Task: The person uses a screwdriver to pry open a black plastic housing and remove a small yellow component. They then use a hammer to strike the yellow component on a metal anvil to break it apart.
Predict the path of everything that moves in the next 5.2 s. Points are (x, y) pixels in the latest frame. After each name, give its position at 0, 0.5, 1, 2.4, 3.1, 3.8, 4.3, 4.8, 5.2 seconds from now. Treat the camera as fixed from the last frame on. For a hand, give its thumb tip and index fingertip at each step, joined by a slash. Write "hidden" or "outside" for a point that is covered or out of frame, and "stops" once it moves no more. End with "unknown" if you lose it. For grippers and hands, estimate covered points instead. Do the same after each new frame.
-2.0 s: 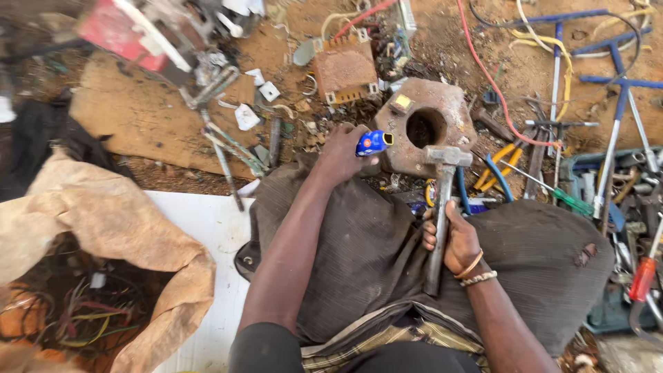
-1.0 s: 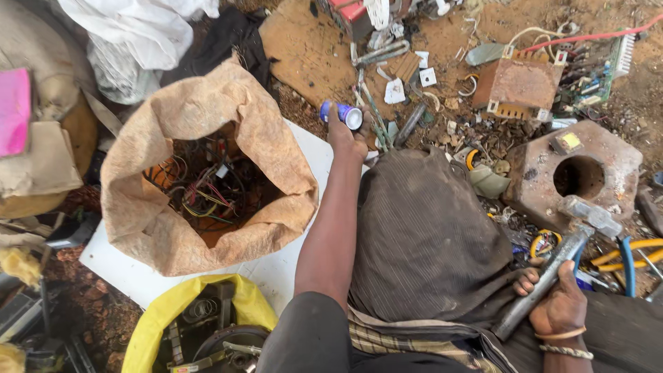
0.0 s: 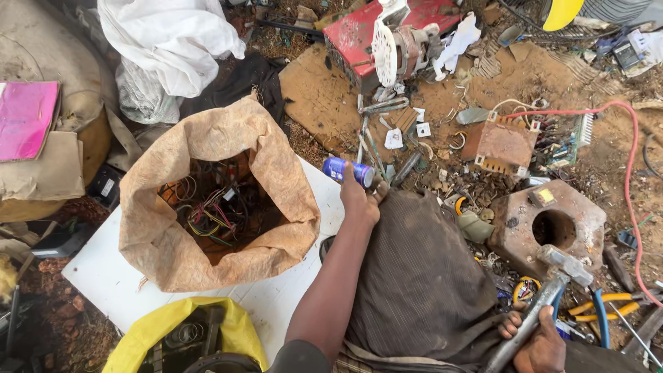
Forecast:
steel-handled hammer: (544, 300) (547, 293) (530, 308) (524, 307) (517, 309) (538, 314) stops
flat metal bar: (646, 333) (646, 333) (646, 333) (646, 333) (646, 333) (646, 333) (627, 333) outside outside
left hand: (345, 163)/(365, 169) outside (422, 156)/(423, 156) (364, 173)/(364, 161) (346, 185)/(340, 174) (333, 198)/(336, 190) (384, 190)/(380, 182) (453, 206)/(451, 199) (454, 204)/(450, 198)
right hand: (553, 303)/(518, 303) (556, 300)/(513, 295) (533, 316)/(500, 313) (510, 307)/(492, 306) (491, 309)/(483, 307) (641, 336)/(644, 336) (614, 328)/(634, 335) outside outside

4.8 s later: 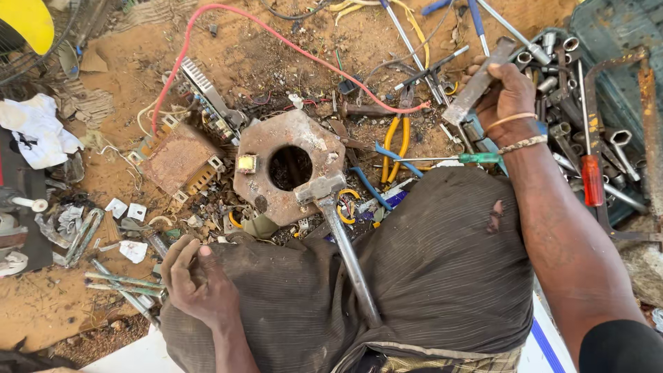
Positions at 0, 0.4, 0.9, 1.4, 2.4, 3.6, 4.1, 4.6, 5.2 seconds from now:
flat metal bar: (477, 85) (453, 88) (451, 106) hidden hidden (426, 128) stops
black ring-shaped disc: hidden hidden hidden hidden (239, 223) (181, 226) stops
left hand: (206, 247)/(199, 245) (206, 244)/(200, 242) (154, 266)/(145, 266) (198, 296)/(174, 285) (203, 286)/(183, 282) (180, 298)/(170, 292) (275, 259)/(265, 257) (303, 252)/(292, 246) (296, 237)/(277, 227)
right hand: (492, 69)/(486, 62) (463, 73)/(453, 69) (450, 95)/(466, 97) (314, 202)/(318, 175) (250, 226)/(244, 219) (278, 245)/(268, 230) (396, 286)/(394, 273) (395, 307)/(391, 297) (395, 278)/(398, 270)

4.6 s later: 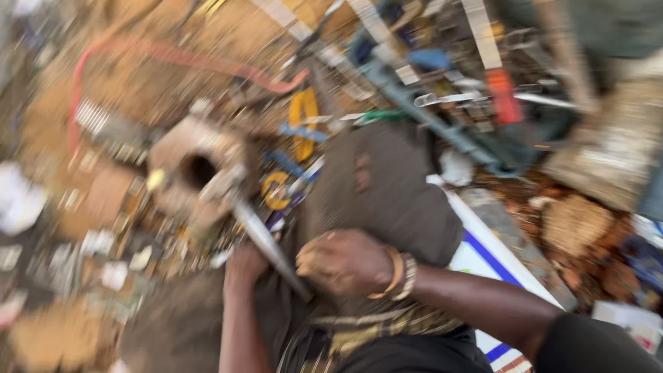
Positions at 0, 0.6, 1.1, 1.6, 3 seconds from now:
olive-grey plastic housing: (198, 231) (198, 231) (198, 231) (211, 221) (90, 269)
left hand: (272, 242)/(264, 239) (260, 230)/(240, 225) (258, 223)/(236, 215) (248, 230)/(230, 215) (76, 265)/(93, 250)
right hand: (313, 276)/(305, 268) (307, 250)/(308, 241) (276, 233)/(272, 222) (249, 224)/(227, 214) (192, 177)/(173, 125)

